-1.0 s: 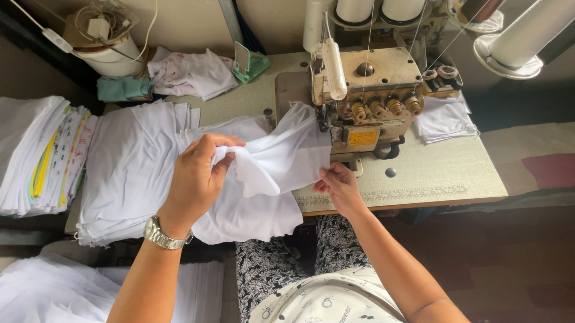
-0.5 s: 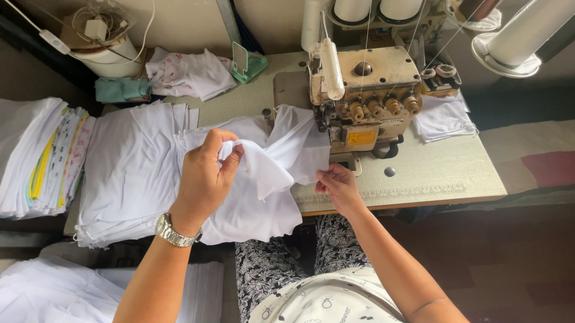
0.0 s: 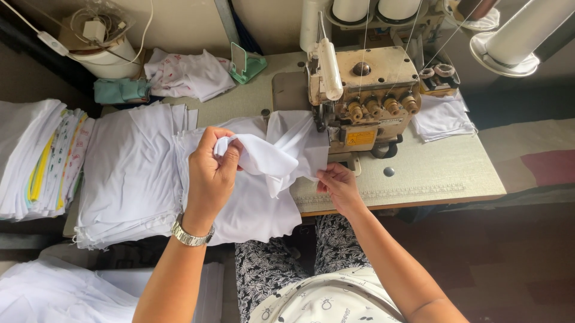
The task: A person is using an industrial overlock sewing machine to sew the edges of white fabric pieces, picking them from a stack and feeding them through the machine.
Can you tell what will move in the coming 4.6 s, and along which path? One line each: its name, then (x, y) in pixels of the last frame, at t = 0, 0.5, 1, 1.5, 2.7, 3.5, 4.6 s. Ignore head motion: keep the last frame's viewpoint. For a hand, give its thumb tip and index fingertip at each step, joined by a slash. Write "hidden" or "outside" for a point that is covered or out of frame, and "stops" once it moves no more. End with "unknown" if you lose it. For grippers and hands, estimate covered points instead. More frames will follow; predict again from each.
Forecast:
left hand: (234, 142)/(234, 146) (236, 147)/(239, 149) (238, 162)/(239, 160) (246, 176)/(239, 159) (220, 177)/(218, 178) (217, 169)/(217, 172) (225, 166)/(227, 157)
right hand: (317, 173)/(319, 171) (317, 174)/(320, 171) (320, 169)/(322, 165) (319, 162)/(321, 160) (320, 162)/(319, 164) (320, 173)/(318, 177) (321, 168)/(320, 168)

